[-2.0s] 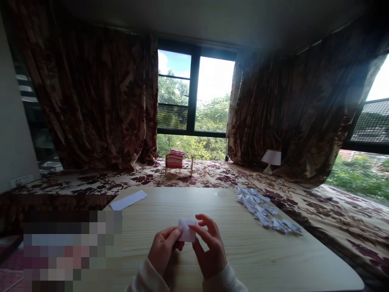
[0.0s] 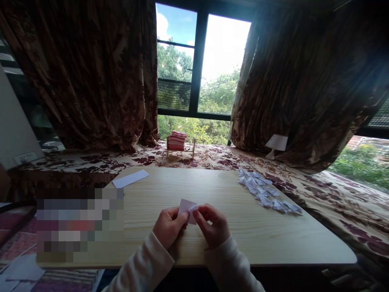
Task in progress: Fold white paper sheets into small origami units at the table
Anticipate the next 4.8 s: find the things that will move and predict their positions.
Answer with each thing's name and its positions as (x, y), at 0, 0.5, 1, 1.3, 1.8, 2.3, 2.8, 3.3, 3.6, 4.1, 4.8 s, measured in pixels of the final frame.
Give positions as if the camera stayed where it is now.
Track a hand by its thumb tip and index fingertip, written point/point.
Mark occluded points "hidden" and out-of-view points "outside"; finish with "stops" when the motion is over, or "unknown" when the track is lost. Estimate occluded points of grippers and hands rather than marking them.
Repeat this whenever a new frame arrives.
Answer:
left hand: (189, 211)/(188, 222) (189, 211)/(187, 224) (187, 208)/(185, 224) (186, 206)/(186, 223) (189, 210)/(193, 213) (192, 212)/(196, 211) (192, 212)/(192, 216) (184, 205)/(188, 205) (184, 205)/(187, 204) (186, 206)/(189, 206) (192, 213)/(192, 220)
right hand: (195, 212)/(194, 215) (197, 215)/(191, 216) (196, 215)/(189, 215) (197, 216)/(188, 216) (197, 213)/(192, 212) (197, 212)/(196, 220) (200, 209)/(198, 214) (191, 222)/(189, 206) (195, 219)/(188, 207) (194, 215)/(189, 213) (198, 211)/(196, 216)

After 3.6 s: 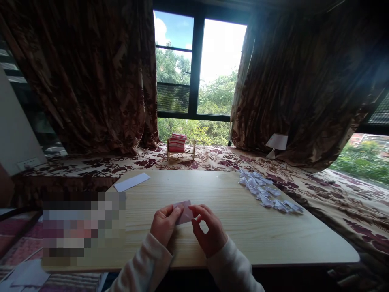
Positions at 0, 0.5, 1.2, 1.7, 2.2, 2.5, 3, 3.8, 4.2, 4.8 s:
folded white paper: (184, 213) (185, 214) (190, 217) (192, 220) (189, 219) (192, 221) (194, 226) (195, 224) (196, 226) (186, 212)
left hand: (184, 207)/(188, 206) (187, 208)/(190, 207) (192, 214)/(193, 221) (196, 216)/(195, 224) (193, 216)/(195, 224) (196, 218)/(197, 226) (200, 222)/(200, 234) (197, 219)/(202, 221) (197, 221)/(199, 230) (188, 209)/(189, 215)
right hand: (196, 220)/(188, 209) (194, 216)/(190, 215) (198, 212)/(197, 218) (198, 212)/(199, 216) (195, 217)/(193, 219) (197, 215)/(199, 225) (198, 214)/(200, 225) (198, 212)/(198, 218) (199, 212)/(199, 224) (197, 214)/(196, 210)

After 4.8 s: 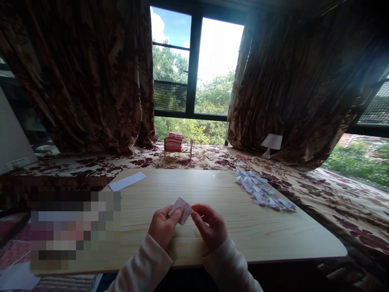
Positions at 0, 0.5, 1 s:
right hand: (193, 213)/(192, 210) (192, 214)/(192, 216) (193, 216)/(192, 219)

